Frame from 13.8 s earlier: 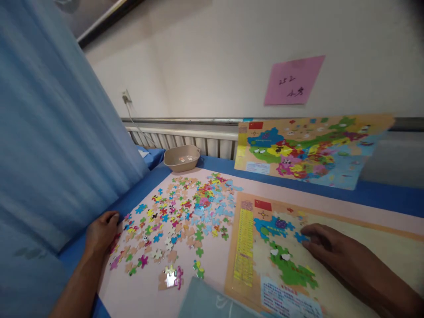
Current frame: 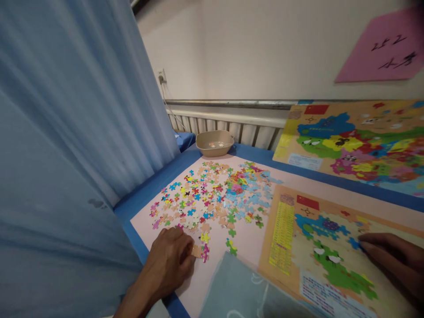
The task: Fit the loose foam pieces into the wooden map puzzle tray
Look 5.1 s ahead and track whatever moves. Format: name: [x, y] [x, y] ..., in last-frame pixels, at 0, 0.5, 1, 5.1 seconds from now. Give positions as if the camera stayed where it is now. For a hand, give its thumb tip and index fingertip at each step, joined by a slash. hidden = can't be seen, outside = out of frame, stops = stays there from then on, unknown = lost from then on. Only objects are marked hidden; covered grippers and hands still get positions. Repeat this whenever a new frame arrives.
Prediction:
yellow-green puzzle piece: [205, 237] [205, 237] [212, 237] [218, 243]
left hand: [184, 254]/[188, 255] [200, 246]/[203, 250] [204, 246]/[210, 239] unknown

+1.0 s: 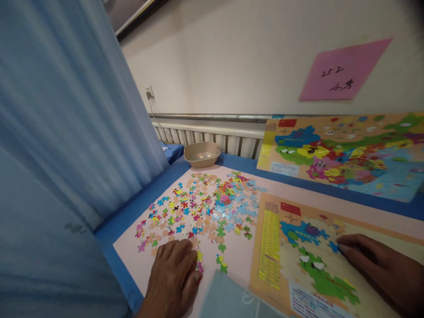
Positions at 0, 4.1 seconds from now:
yellow-green puzzle piece: [199, 256] [208, 261]
right hand: [338, 243]/[336, 244] [351, 251]/[347, 251]

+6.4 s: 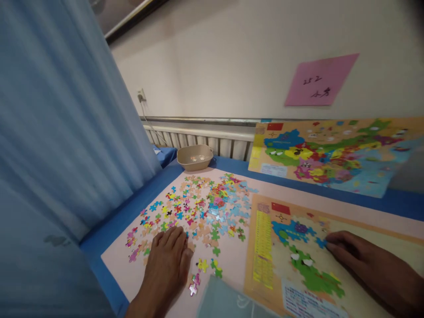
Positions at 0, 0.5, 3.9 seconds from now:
left hand: [185, 247]/[189, 235] [177, 248]/[183, 240] unknown

